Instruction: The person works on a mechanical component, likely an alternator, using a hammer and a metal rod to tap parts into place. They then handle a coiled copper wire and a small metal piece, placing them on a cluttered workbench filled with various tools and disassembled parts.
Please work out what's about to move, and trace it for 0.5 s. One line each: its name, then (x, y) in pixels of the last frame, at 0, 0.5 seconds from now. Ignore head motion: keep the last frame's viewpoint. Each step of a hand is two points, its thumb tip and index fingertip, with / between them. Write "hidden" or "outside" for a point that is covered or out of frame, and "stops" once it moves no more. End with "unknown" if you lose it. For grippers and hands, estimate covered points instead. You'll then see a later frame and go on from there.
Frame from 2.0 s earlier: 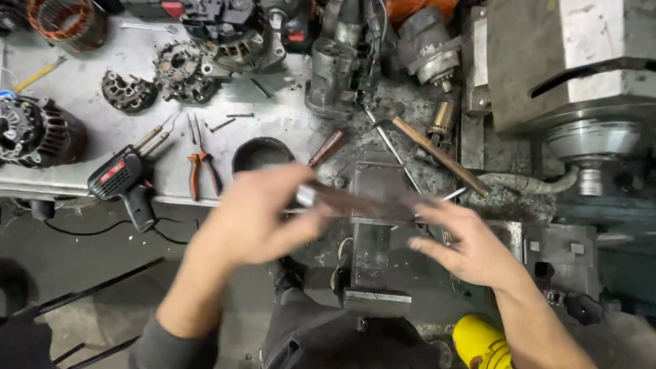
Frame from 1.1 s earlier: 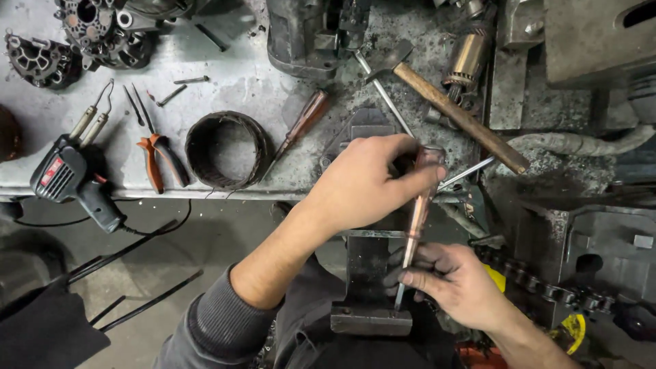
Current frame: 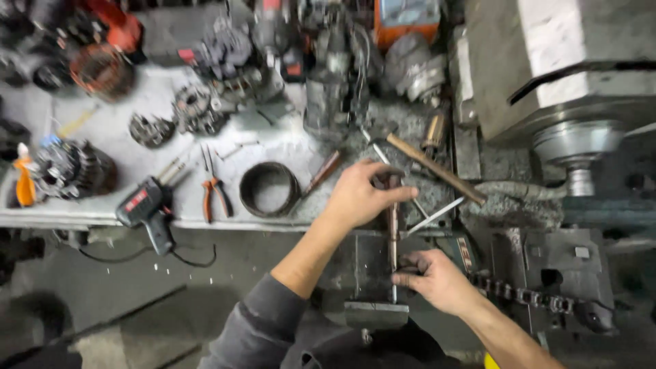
left hand: (414, 197)/(397, 176) (406, 186)/(408, 173)
right hand: (393, 280)/(396, 274) (400, 277)/(384, 265)

